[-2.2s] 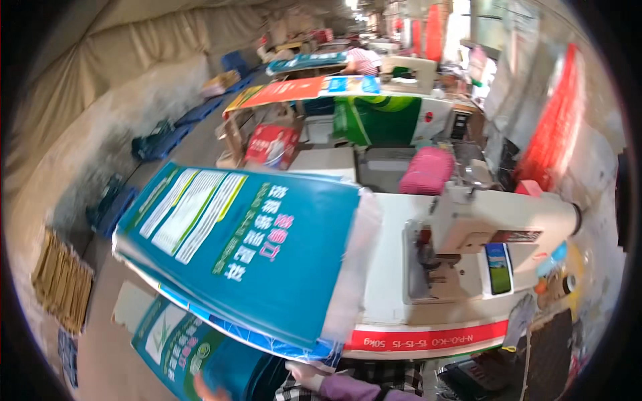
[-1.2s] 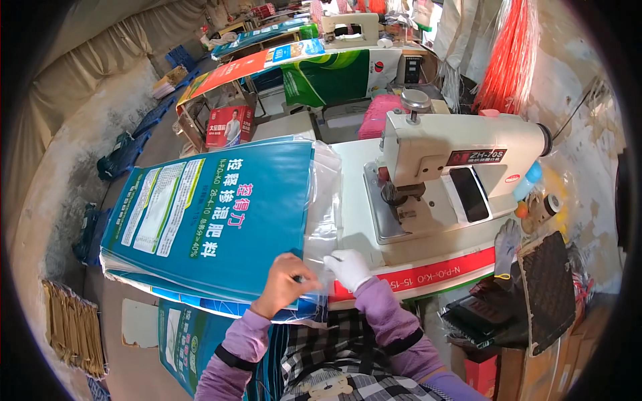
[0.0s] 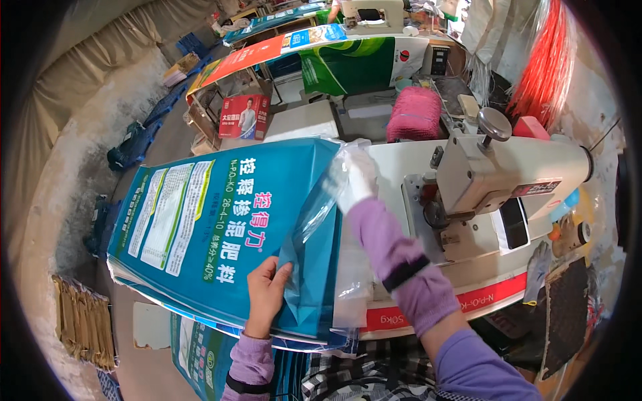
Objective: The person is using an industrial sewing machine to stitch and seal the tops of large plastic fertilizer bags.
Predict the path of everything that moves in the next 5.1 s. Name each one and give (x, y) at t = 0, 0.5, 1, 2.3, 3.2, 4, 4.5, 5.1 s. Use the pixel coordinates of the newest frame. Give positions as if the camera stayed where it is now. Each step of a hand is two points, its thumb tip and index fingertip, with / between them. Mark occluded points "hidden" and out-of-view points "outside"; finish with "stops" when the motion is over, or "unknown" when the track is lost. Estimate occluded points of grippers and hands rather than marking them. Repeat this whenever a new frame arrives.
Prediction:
teal fertilizer bag with clear liner: (233, 226) (230, 220) (230, 226) (248, 232) (249, 244) (245, 240) (252, 244) (251, 247)
left hand: (289, 265)/(289, 267) (258, 289)/(254, 287) (281, 292)/(279, 290) (334, 292)/(331, 286) (350, 320)/(341, 298) (302, 307)/(286, 298) (332, 324)/(323, 307) (317, 340)/(309, 339)
right hand: (345, 159)/(339, 159) (242, 277)/(236, 280) (310, 292)/(296, 288) (352, 310)/(345, 306) (358, 305)/(354, 330) (356, 305)/(353, 317) (335, 340)/(342, 337) (328, 358)/(323, 349)

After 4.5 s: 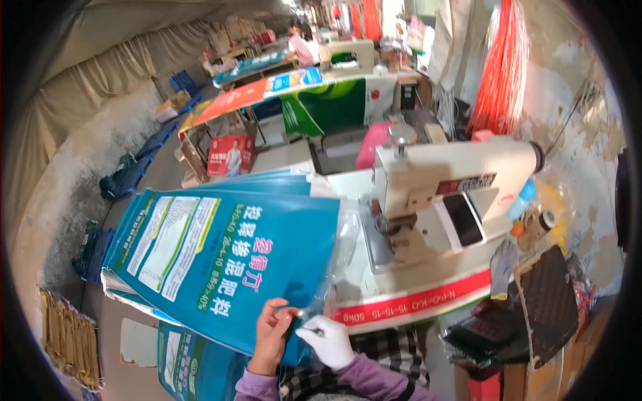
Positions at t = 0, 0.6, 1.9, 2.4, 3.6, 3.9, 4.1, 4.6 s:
teal fertilizer bag with clear liner: (231, 261) (230, 266) (221, 277) (223, 272) (234, 280) (229, 281) (226, 289) (281, 270)
left hand: (294, 317)/(285, 303) (284, 336)/(277, 336) (226, 380)/(222, 367) (209, 363)/(206, 349) (210, 386)/(214, 371) (203, 394)/(208, 383) outside/(226, 399) (284, 194)/(301, 187)
right hand: (298, 332)/(304, 330) (293, 350)/(289, 343) (278, 288)/(280, 270) (261, 265)/(273, 263) (342, 272)/(347, 256) (348, 262)/(350, 262) (327, 252)/(334, 245) (380, 315)/(377, 306)

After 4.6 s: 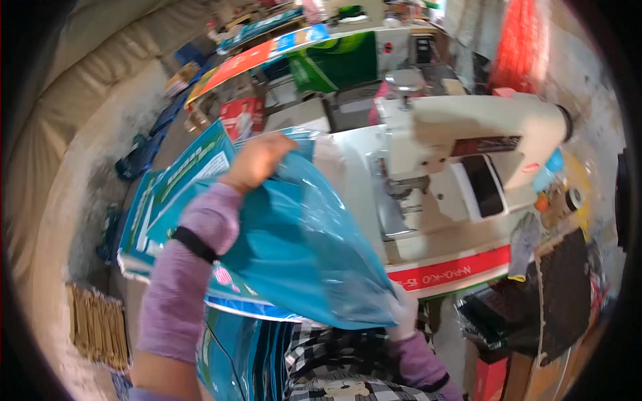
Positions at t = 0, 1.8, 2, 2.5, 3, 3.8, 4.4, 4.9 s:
teal fertilizer bag with clear liner: (276, 241) (313, 194) (299, 204) (312, 210) (312, 202) (301, 217) (298, 219) (294, 193)
left hand: (277, 157)/(295, 148) (342, 310)/(366, 305) (347, 323)/(346, 282) (357, 323)/(363, 318) (332, 322)/(349, 300) (360, 356)/(360, 341) (342, 346)/(370, 331) (202, 109)/(192, 125)
right hand: (384, 291)/(382, 280) (380, 243)/(379, 232) (366, 271)/(353, 262) (350, 323)/(362, 292) (364, 316)/(378, 280) (377, 278)/(388, 248) (381, 231)/(387, 204) (370, 279)/(378, 271)

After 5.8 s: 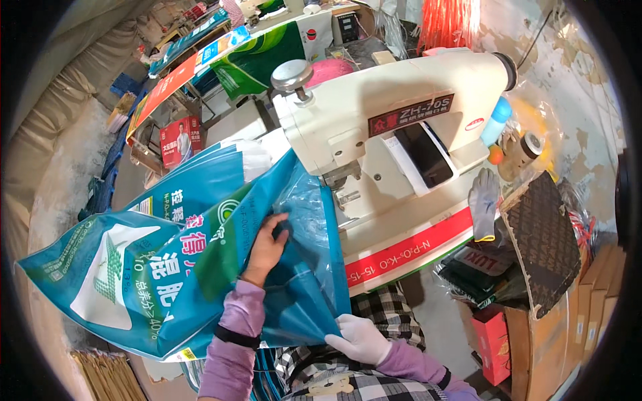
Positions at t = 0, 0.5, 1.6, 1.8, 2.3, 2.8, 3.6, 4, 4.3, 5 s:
teal fertilizer bag with clear liner: (201, 266) (213, 273) (165, 281) (144, 306) (150, 308) (136, 357) (215, 363) (160, 377) stops
teal fertilizer bag with clear liner: (206, 185) (206, 185) (206, 185) (206, 185) (206, 185) (206, 185) (206, 185) (168, 251) (167, 256) (165, 262)
left hand: (282, 224)/(282, 209) (327, 269)/(334, 254) (131, 301)/(120, 281) (182, 248)/(181, 231) (196, 365)/(179, 364) outside outside (273, 268)/(263, 257) (256, 261)/(256, 259) (275, 310)/(266, 314)
right hand: (327, 339)/(332, 339) (351, 332)/(360, 335) (251, 244)/(254, 199) (242, 285)/(230, 265) (266, 298)/(246, 284) (195, 309)/(182, 305) (288, 320)/(284, 321) (284, 348)/(279, 343) (283, 245)/(283, 242) (270, 276)/(269, 278)

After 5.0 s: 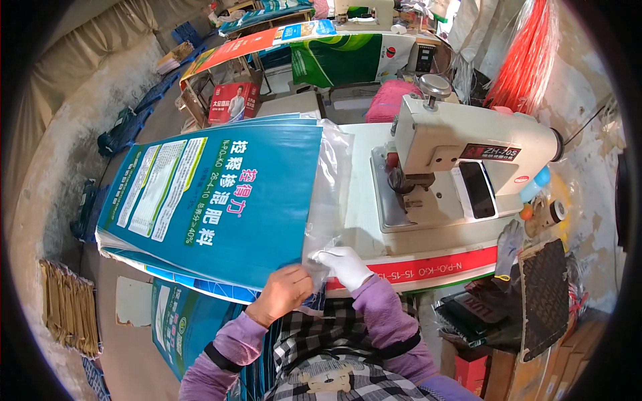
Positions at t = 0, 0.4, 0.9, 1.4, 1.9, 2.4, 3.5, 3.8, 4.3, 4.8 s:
teal fertilizer bag with clear liner: (221, 200) (217, 199) (212, 193) (219, 198) (211, 204) (208, 232) (183, 243) (205, 225) (308, 226) (310, 233)
left hand: (311, 287)/(304, 288) (307, 257)/(303, 232) (270, 244)/(258, 240) (273, 266)/(263, 269) (253, 281)/(250, 276) (213, 339)/(215, 330) (154, 332)/(156, 323) (199, 130)/(207, 121) (371, 176)/(378, 179) (359, 176)/(367, 180)
right hand: (316, 253)/(310, 256) (302, 238)/(297, 246) (314, 239)/(327, 220) (280, 263)/(278, 259) (271, 265)/(263, 265) (278, 253)/(279, 245) (251, 253)/(240, 238) (291, 284)/(289, 265) (407, 310)/(410, 292) (400, 310)/(397, 302)

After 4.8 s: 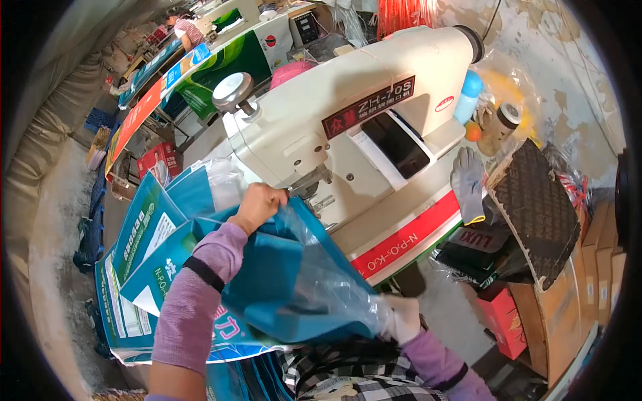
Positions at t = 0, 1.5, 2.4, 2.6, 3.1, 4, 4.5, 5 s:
teal fertilizer bag with clear liner: (256, 276) (226, 233) (243, 253) (242, 249) (249, 253) (236, 241) (227, 257) (248, 227)
left hand: (272, 199)/(281, 200) (325, 286)/(315, 276) (314, 318)/(306, 323) (318, 316)/(308, 325) (329, 339)/(322, 332) (335, 311)/(329, 287) (327, 362)/(327, 356) (228, 282)/(266, 267)
right hand: (375, 309)/(370, 302) (302, 301)/(294, 280) (320, 313)/(311, 301) (312, 311)/(304, 293) (329, 305)/(321, 284) (326, 266)/(330, 228) (324, 273)/(331, 250) (326, 254)/(322, 225)

